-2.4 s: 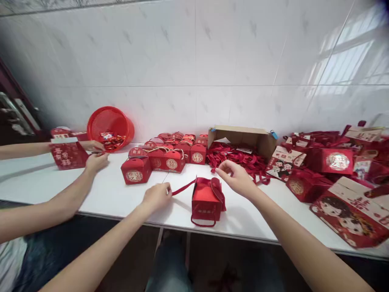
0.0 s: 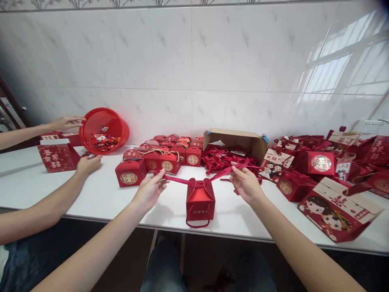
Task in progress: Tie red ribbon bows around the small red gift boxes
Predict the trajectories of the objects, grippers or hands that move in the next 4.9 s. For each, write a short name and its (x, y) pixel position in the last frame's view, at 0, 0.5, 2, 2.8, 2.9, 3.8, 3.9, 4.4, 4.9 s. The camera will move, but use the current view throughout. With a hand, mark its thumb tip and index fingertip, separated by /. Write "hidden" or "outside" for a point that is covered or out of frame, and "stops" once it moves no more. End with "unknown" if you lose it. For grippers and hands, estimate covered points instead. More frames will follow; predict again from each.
red satin ribbon: (214, 177) (211, 167) (198, 166) (201, 189) (201, 189) (211, 186) (213, 183) (206, 182) (200, 183)
left hand: (166, 171)/(165, 171) (183, 140)/(186, 138) (189, 153)/(194, 162) (161, 190)/(155, 192) (176, 188)/(172, 185) (192, 196)/(184, 189) (193, 195)/(188, 183) (205, 178)/(206, 180) (192, 186)/(187, 190)
right hand: (233, 166)/(233, 165) (220, 141)/(216, 143) (205, 161)/(200, 164) (240, 182)/(239, 177) (227, 180)/(227, 180) (222, 182)/(223, 190) (222, 180)/(220, 184) (209, 182)/(207, 176) (203, 180)/(202, 183)

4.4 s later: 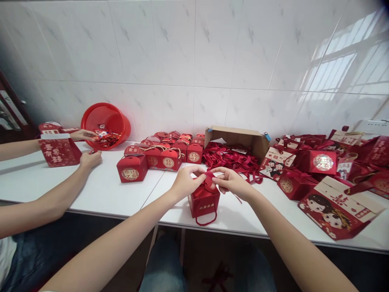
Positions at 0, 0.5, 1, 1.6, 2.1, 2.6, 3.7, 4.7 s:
small red gift box with cord handle: (204, 198) (205, 197) (202, 198) (201, 200) (200, 201) (198, 203) (197, 207) (197, 207)
red satin ribbon: (208, 178) (202, 180) (202, 174) (198, 178) (199, 182) (200, 182) (197, 191) (198, 197)
left hand: (207, 175)/(208, 177) (194, 183)/(188, 187) (204, 160)/(206, 159) (199, 184)/(196, 183) (197, 182)/(195, 183) (195, 180)/(193, 178) (192, 185)/(195, 186) (194, 188)/(193, 190)
right hand: (211, 179)/(209, 173) (205, 177)/(204, 180) (199, 182)/(205, 191) (200, 180)/(200, 177) (200, 183)/(200, 185) (200, 182)/(198, 187) (201, 185)/(196, 183) (208, 189)/(193, 194)

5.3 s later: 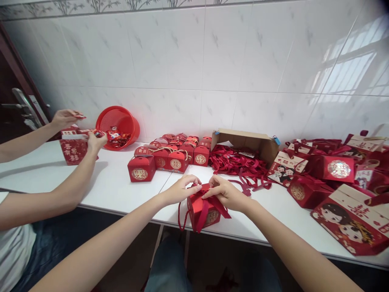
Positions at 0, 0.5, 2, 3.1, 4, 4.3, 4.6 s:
small red gift box with cord handle: (204, 208) (206, 208) (209, 209) (210, 209) (210, 209) (209, 208) (214, 208)
red satin ribbon: (205, 197) (208, 195) (213, 194) (212, 194) (212, 192) (210, 194) (215, 195)
left hand: (202, 186)/(199, 190) (212, 187)/(200, 189) (215, 193)/(203, 193) (216, 187)/(203, 190) (215, 193)/(201, 192) (202, 175)/(202, 180) (192, 175)/(197, 181)
right hand: (215, 192)/(202, 201) (210, 186)/(216, 183) (219, 187)/(228, 182) (214, 182)/(216, 191) (219, 182)/(223, 193) (222, 207)/(218, 184) (223, 222)/(223, 185)

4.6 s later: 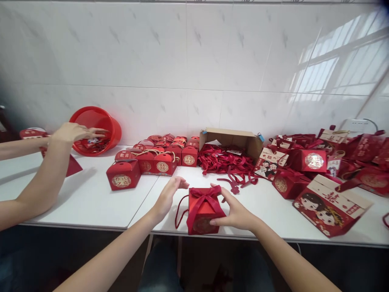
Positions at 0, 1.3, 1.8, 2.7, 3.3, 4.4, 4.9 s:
small red gift box with cord handle: (204, 211) (263, 178) stops
red satin ribbon: (204, 197) (267, 168) stops
small red gift box with gold emblem: (124, 175) (127, 175) (185, 185) (184, 182) (186, 180) (186, 180) (190, 187)
red satin ribbon: hidden hidden hidden hidden (222, 203) (229, 228) (230, 215)
left hand: (179, 179)/(184, 184) (132, 176)/(113, 166) (180, 200)/(172, 175) (177, 195)/(170, 177) (205, 194)/(214, 192) (203, 199)/(197, 205) (189, 180)/(190, 170)
right hand: (213, 224)/(211, 186) (249, 211)/(253, 201) (249, 211)/(250, 203) (208, 179)/(204, 175) (229, 199)/(225, 198) (215, 207)/(218, 219) (221, 183)/(222, 197)

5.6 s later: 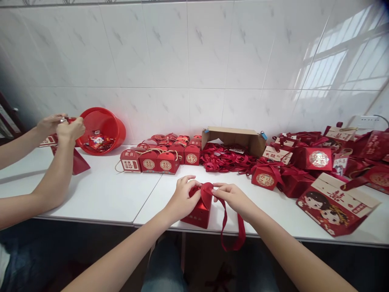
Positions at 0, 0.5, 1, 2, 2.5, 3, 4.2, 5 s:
small red gift box with gold emblem: (198, 206) (195, 206) (197, 208) (196, 212) (199, 214) (200, 210) (204, 211) (204, 211)
red satin ribbon: (226, 213) (214, 218) (211, 219) (219, 232) (225, 236) (184, 195) (205, 190) (205, 190)
left hand: (200, 190)/(203, 190) (199, 183)/(201, 188) (193, 178)/(195, 179) (187, 184)/(187, 180) (190, 184)/(190, 188) (167, 197)/(166, 202) (168, 158)/(175, 156) (191, 139)/(193, 142)
right hand: (209, 189)/(214, 202) (208, 183)/(204, 182) (201, 183)/(203, 189) (197, 186)/(198, 193) (195, 187)/(194, 193) (199, 210)/(204, 181) (236, 164)/(236, 163) (224, 143)/(220, 142)

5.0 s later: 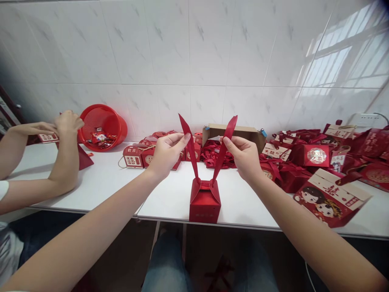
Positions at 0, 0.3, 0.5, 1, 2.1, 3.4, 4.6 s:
red satin ribbon: (205, 182) (205, 182) (205, 183) (205, 180) (204, 164) (202, 185) (211, 189)
left hand: (192, 134)/(194, 137) (195, 130)/(198, 136) (196, 131)/(198, 137) (196, 125)/(201, 134) (201, 152)/(201, 146) (201, 190)/(196, 178) (194, 179)/(189, 177)
right hand: (224, 139)/(220, 137) (224, 134)/(222, 132) (226, 134)/(222, 131) (224, 137)/(221, 134) (218, 158)/(209, 155) (204, 196)/(202, 181) (226, 185)/(226, 196)

